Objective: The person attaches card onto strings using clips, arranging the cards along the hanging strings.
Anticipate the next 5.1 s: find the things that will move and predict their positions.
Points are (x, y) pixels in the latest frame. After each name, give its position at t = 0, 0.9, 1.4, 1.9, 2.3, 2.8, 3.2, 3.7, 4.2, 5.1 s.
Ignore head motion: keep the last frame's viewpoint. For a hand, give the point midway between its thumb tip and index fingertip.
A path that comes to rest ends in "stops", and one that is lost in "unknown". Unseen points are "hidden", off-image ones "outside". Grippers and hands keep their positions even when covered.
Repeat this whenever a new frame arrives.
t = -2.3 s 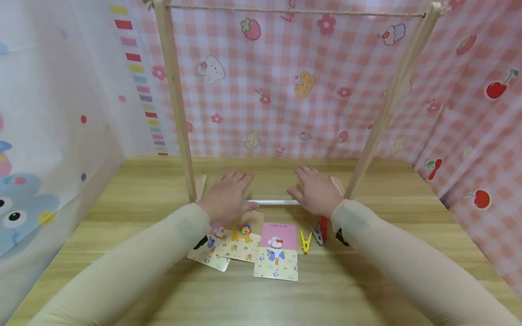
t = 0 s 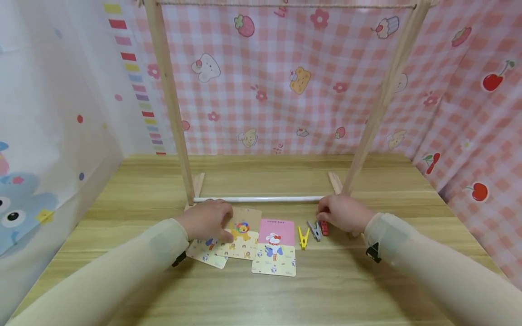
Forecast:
tan and yellow lion card: (241, 235) (242, 236) (240, 239) (238, 240) (238, 241) (239, 236) (239, 228) (238, 217) (237, 202) (235, 176)
red clothespin: (324, 227) (323, 226) (322, 226) (321, 225) (320, 224) (317, 218) (315, 211) (314, 200) (309, 184) (299, 157)
left hand: (233, 229) (238, 221) (238, 225) (237, 227) (236, 225) (236, 218) (236, 206) (235, 192) (234, 180) (229, 159)
right hand: (313, 215) (314, 213) (313, 213) (312, 212) (311, 211) (311, 208) (310, 205) (312, 194) (310, 182) (302, 158)

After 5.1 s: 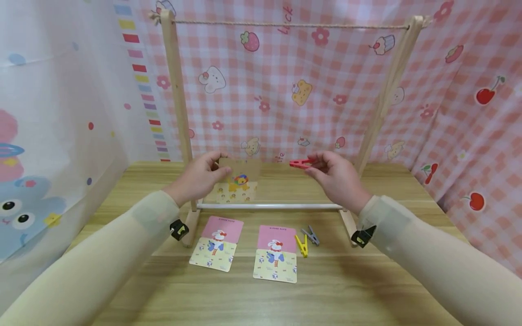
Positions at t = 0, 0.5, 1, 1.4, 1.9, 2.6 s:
tan and yellow lion card: (238, 182) (236, 167) (237, 156) (238, 147) (238, 137) (239, 113)
red clothespin: (300, 164) (296, 149) (292, 136) (290, 127) (289, 117) (280, 91)
left hand: (233, 166) (231, 153) (229, 142) (230, 134) (227, 128) (228, 104)
right hand: (303, 165) (298, 151) (295, 139) (293, 130) (292, 119) (283, 91)

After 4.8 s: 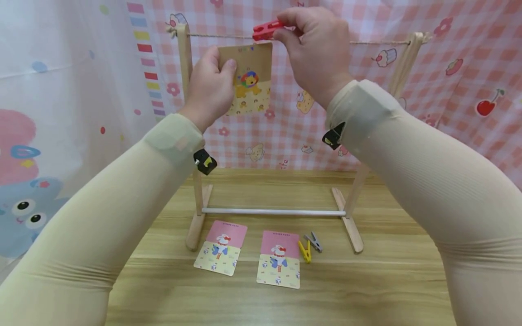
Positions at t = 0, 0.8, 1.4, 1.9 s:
red clothespin: (268, 31) (259, 42) (257, 46) (255, 48)
right hand: (271, 31) (264, 44) (261, 44) (257, 42)

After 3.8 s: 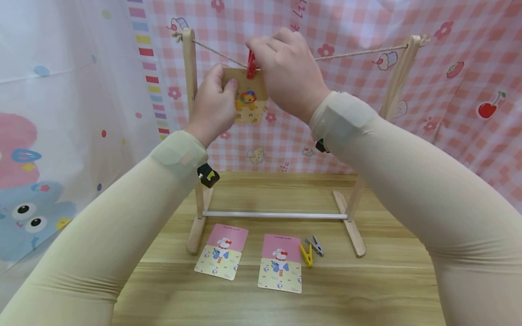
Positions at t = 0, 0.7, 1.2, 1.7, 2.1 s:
tan and yellow lion card: (246, 97) (248, 94) (247, 90) (247, 86) (250, 89)
red clothespin: (251, 63) (252, 58) (253, 51) (253, 43) (253, 39)
left hand: (237, 82) (238, 79) (236, 73) (233, 69) (231, 66)
right hand: (252, 51) (254, 47) (259, 43) (262, 41) (268, 42)

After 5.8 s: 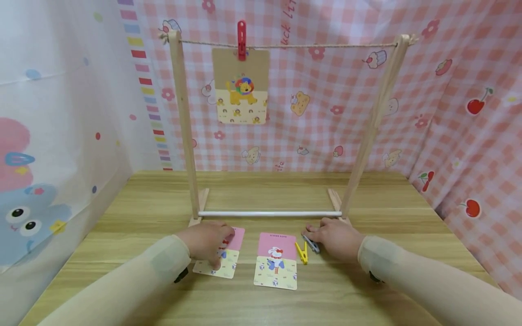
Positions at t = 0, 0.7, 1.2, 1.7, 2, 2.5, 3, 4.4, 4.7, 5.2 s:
pink and yellow cartoon card: (219, 252) (220, 251) (221, 252) (220, 253) (220, 254) (221, 253) (224, 247) (226, 240) (227, 239) (231, 234)
gray clothespin: (311, 243) (307, 238) (306, 234) (305, 233) (306, 232) (304, 232) (304, 231) (301, 228) (301, 225) (299, 224)
left hand: (227, 250) (228, 248) (230, 246) (226, 239) (226, 240) (226, 239) (227, 233) (228, 216) (229, 212) (231, 206)
right hand: (307, 232) (308, 236) (309, 235) (307, 233) (305, 230) (303, 230) (302, 232) (300, 226) stops

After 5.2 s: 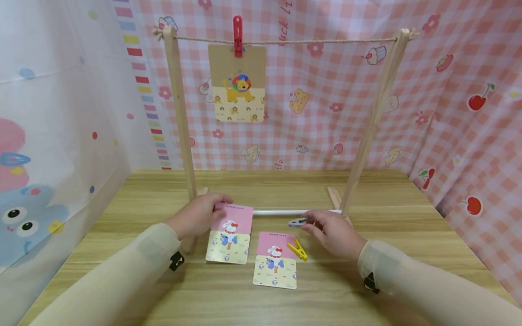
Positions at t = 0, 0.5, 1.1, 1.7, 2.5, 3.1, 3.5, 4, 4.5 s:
pink and yellow cartoon card: (229, 234) (238, 224) (241, 213) (251, 199) (265, 176) (276, 155) (281, 138) (285, 118) (289, 97)
gray clothespin: (299, 223) (298, 217) (299, 208) (300, 189) (306, 162) (313, 138) (319, 118) (322, 88) (322, 54)
left hand: (230, 205) (233, 202) (236, 197) (243, 188) (255, 166) (265, 146) (270, 127) (275, 101) (278, 82)
right hand: (299, 221) (299, 217) (299, 206) (300, 192) (306, 164) (312, 146) (316, 128) (322, 96) (322, 62)

